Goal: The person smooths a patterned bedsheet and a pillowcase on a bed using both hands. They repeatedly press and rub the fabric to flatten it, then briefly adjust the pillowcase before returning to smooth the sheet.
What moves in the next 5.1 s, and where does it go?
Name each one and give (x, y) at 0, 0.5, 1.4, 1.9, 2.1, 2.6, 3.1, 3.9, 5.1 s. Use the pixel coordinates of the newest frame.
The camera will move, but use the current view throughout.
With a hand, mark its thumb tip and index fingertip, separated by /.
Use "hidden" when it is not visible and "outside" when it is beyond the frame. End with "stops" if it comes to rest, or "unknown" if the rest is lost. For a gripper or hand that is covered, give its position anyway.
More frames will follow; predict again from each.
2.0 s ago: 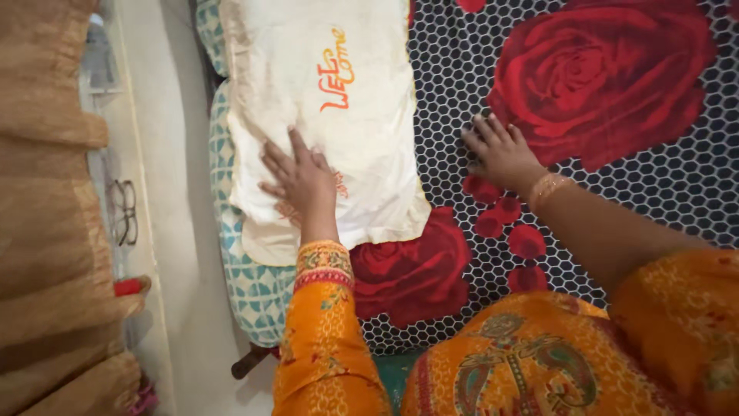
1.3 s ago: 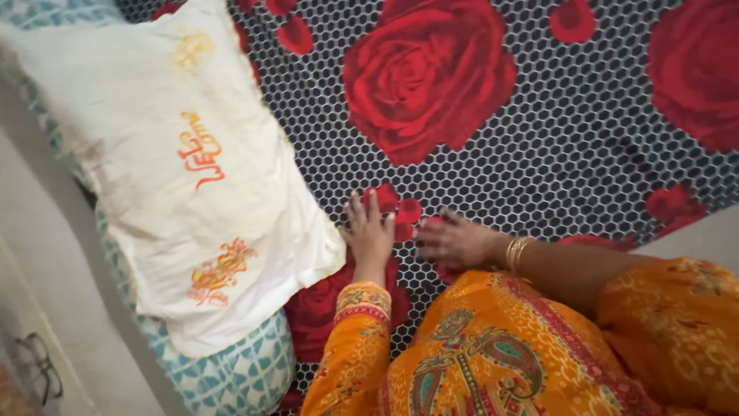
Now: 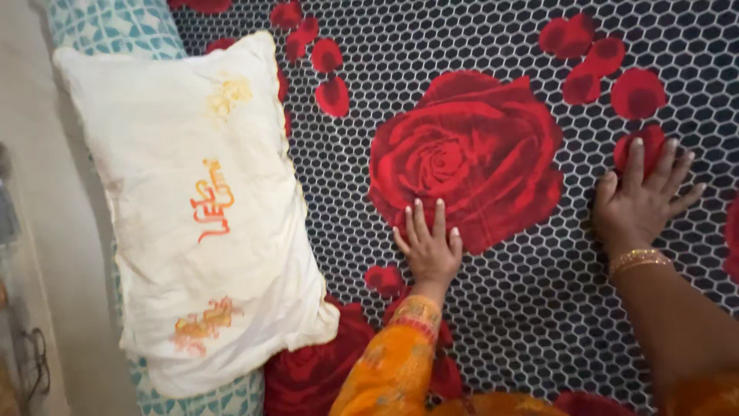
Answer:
left hand: (453, 230)/(439, 203) (415, 67)/(387, 48) (570, 106)/(562, 67) (553, 108)/(546, 73) (554, 109)/(549, 74) (554, 108)/(551, 73) (551, 111)/(548, 75) outside outside
right hand: (609, 176)/(637, 144) (604, 173)/(635, 143) (599, 180)/(628, 149) (590, 104)/(609, 67) (611, 62)/(626, 24) outside outside outside outside

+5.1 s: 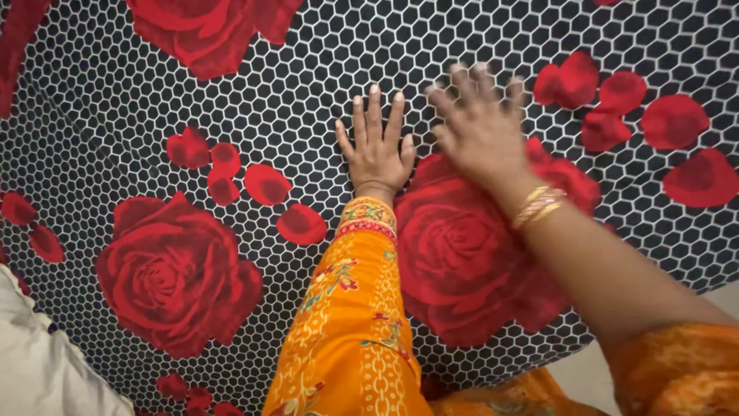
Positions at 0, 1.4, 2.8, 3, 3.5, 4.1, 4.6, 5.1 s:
left hand: (408, 137)/(399, 97) (409, 137)/(400, 97) (468, 42)/outside (464, 42)/outside (460, 48)/outside stops
right hand: (438, 132)/(435, 89) (530, 39)/outside (527, 46)/outside (511, 37)/outside outside outside outside outside

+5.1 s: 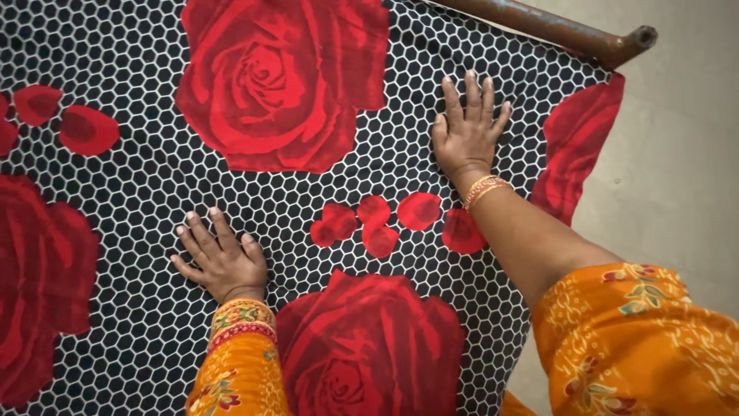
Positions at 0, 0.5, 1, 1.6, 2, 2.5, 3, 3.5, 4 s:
left hand: (244, 234)/(211, 208) (245, 234)/(213, 208) (246, 234)/(214, 209) (247, 234)/(214, 208) (245, 234)/(213, 208) (243, 234)/(210, 209) (294, 185)/(257, 160) (370, 151)/(348, 116) (361, 156)/(341, 120)
right hand: (441, 118)/(447, 80) (441, 119)/(447, 81) (441, 118)/(447, 80) (441, 119)/(448, 80) (440, 118)/(449, 79) (439, 119)/(448, 80) (437, 120)/(447, 81) (437, 119)/(446, 80) (388, 112)/(387, 73)

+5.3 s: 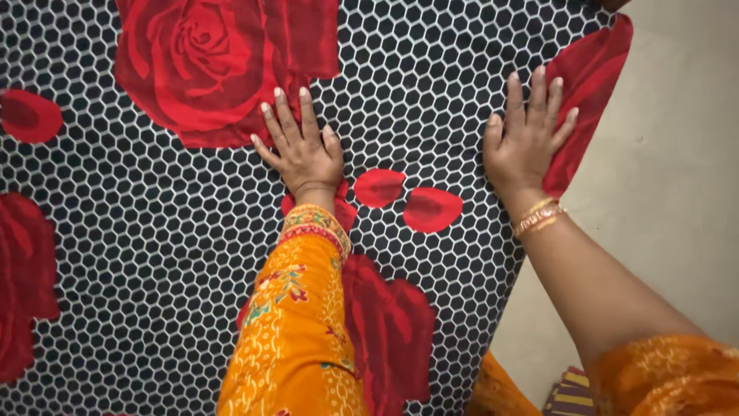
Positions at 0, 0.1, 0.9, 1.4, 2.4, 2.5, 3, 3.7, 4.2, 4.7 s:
left hand: (326, 126)/(302, 88) (327, 127)/(302, 89) (411, 324)/(377, 296) (388, 397)/(359, 374) outside outside outside outside outside outside
right hand: (494, 119)/(513, 78) (495, 120)/(514, 79) (382, 253)/(371, 219) (393, 305)/(387, 267) (374, 358)/(354, 329) (374, 356)/(354, 328) (339, 403)/(316, 381) outside outside outside

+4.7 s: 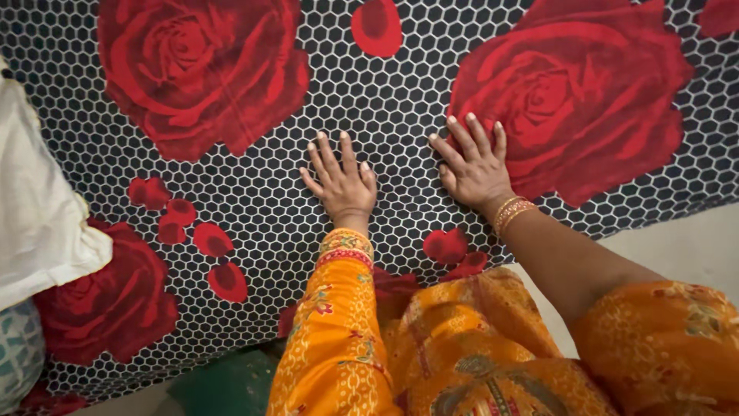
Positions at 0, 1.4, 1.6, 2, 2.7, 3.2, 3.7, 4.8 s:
left hand: (361, 162)/(344, 132) (362, 164)/(344, 133) (362, 164)/(344, 134) (362, 162)/(343, 133) (362, 165)/(345, 134) (362, 166)/(345, 134) (365, 163)/(345, 134) (361, 303)/(341, 258)
right hand: (444, 165)/(434, 138) (435, 164)/(435, 131) (434, 163)/(434, 130) (433, 163)/(432, 130) (434, 163)/(433, 131) (434, 164)/(433, 132) (435, 160)/(434, 128) (414, 264)/(417, 225)

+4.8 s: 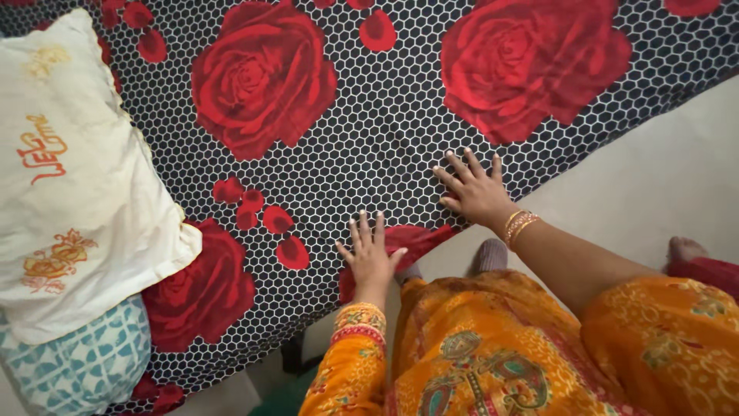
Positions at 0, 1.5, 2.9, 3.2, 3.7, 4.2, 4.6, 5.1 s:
left hand: (405, 248)/(380, 212) (384, 227)/(370, 204) (392, 220)/(376, 204) (393, 221)/(376, 206) (395, 222)/(378, 209) (412, 213)/(392, 203) (517, 69)/(510, 36) outside
right hand: (442, 201)/(436, 168) (509, 183)/(510, 127) (509, 177)/(502, 122) (510, 177)/(502, 120) (514, 174)/(497, 126) (516, 69)/(518, 48) (526, 57)/(521, 27) (523, 63)/(518, 36)

